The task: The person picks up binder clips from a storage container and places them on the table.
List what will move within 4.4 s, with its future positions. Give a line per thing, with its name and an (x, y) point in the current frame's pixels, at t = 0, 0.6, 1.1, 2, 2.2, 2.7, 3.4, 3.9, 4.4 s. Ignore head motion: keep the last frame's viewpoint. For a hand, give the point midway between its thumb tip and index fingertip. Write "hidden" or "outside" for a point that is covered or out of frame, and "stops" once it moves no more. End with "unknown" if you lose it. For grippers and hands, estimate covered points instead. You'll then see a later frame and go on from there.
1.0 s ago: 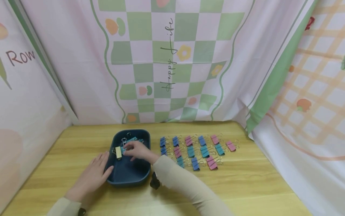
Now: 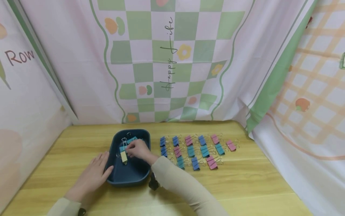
yellow binder clip: (123, 157) (129, 150) (140, 141) (177, 121) (184, 118) (205, 122) (232, 141) (234, 156) (228, 162)
right hand: (134, 151) (141, 143) (153, 133) (192, 115) (200, 113) (222, 117) (248, 137) (249, 152) (243, 157)

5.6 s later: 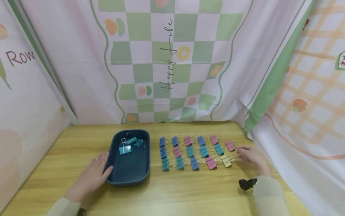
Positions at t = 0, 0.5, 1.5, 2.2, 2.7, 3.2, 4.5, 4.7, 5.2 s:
right hand: (243, 149) (232, 134) (187, 123) (158, 128) (147, 134) (143, 139) (142, 138) (143, 137) (146, 134)

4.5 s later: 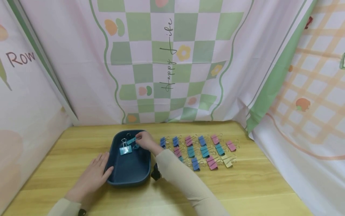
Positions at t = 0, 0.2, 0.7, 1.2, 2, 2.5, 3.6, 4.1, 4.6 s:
teal binder clip: (137, 145) (138, 145) (141, 142) (145, 142) (158, 134) (172, 129) (212, 132) (231, 141) (237, 153)
right hand: (143, 139) (143, 138) (146, 134) (154, 132) (169, 126) (184, 124) (224, 125) (243, 134) (250, 146)

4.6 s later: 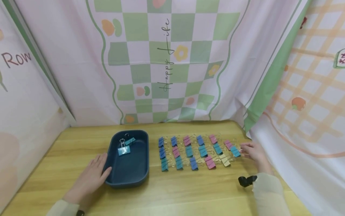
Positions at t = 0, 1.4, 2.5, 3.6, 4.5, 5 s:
right hand: (247, 145) (243, 133) (193, 111) (148, 118) (138, 138) (136, 142)

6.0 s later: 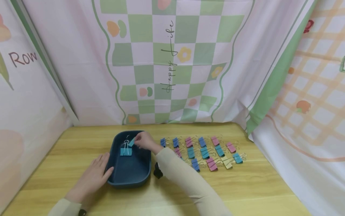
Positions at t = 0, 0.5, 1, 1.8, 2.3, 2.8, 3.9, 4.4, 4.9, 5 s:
teal binder clip: (133, 142) (138, 138) (145, 137) (158, 146) (163, 165) (165, 177) (167, 180) stops
right hand: (142, 142) (150, 137) (159, 133) (172, 145) (176, 160) (179, 173) (183, 180) (183, 180) (183, 167) (182, 162)

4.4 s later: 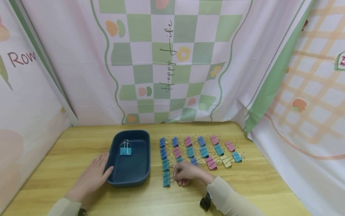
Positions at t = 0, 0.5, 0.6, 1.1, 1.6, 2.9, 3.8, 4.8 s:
teal binder clip: (126, 151) (126, 151) (126, 151) (126, 151) (126, 151) (126, 151) (125, 151) (122, 158)
right hand: (182, 179) (182, 166) (181, 161) (171, 143) (159, 135) (138, 141) (131, 150) (129, 152)

